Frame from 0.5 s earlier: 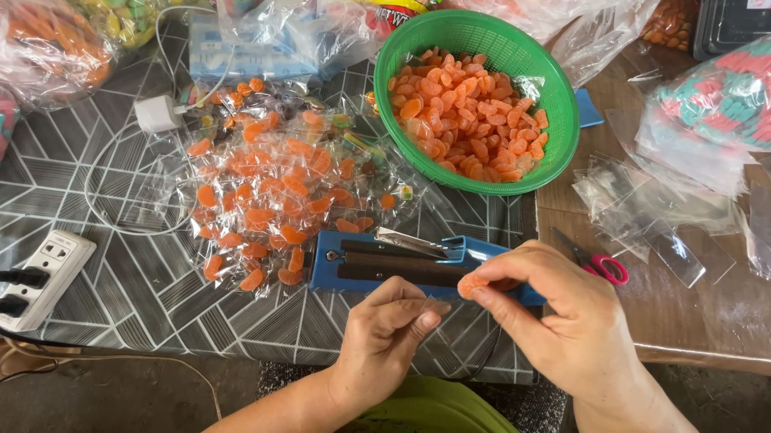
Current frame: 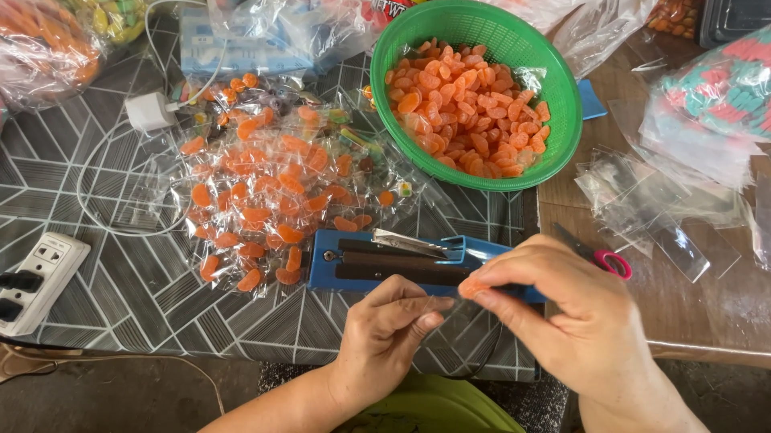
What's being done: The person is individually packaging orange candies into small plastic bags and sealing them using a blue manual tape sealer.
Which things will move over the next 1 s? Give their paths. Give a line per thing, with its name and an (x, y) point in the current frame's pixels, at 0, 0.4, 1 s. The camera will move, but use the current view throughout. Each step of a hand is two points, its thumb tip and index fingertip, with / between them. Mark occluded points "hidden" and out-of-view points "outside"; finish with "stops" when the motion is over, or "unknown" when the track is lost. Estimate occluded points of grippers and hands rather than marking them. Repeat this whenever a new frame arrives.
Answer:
orange candy piece: (471, 289) (467, 293) (460, 312)
left hand: (436, 318)/(448, 299) (441, 319)/(451, 299) (442, 332)/(451, 301)
right hand: (475, 291)/(473, 283) (473, 298)/(472, 290) (466, 329)/(470, 296)

